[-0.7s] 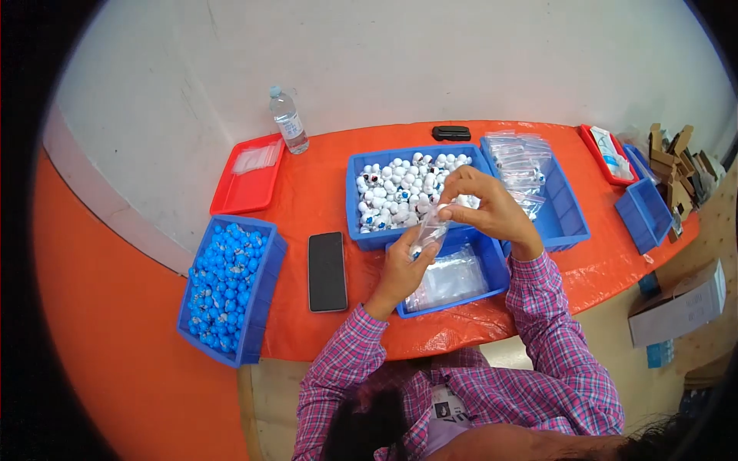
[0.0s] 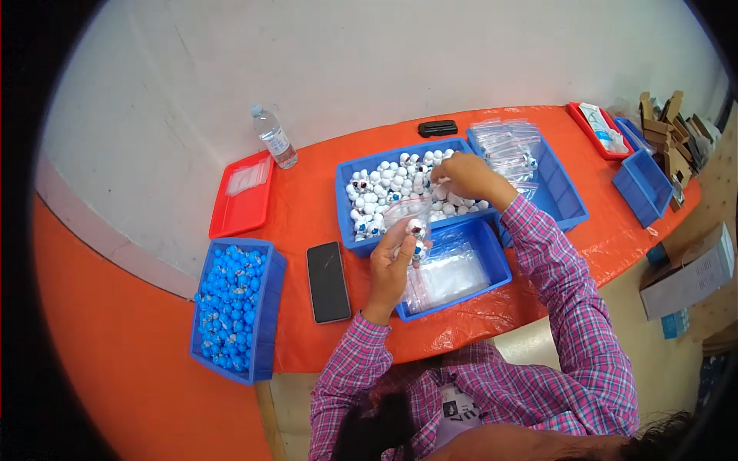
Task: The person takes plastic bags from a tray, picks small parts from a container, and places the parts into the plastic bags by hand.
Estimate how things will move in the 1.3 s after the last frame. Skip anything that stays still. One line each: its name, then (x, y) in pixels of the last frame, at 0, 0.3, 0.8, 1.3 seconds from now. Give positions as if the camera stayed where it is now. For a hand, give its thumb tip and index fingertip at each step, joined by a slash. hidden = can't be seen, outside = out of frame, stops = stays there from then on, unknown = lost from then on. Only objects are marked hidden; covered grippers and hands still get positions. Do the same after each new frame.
small white toy figure: hidden hidden (440, 182) (427, 194)
right hand: (445, 186)/(442, 180) (446, 195)/(440, 187) (446, 177)/(437, 178) (427, 189)/(423, 188)

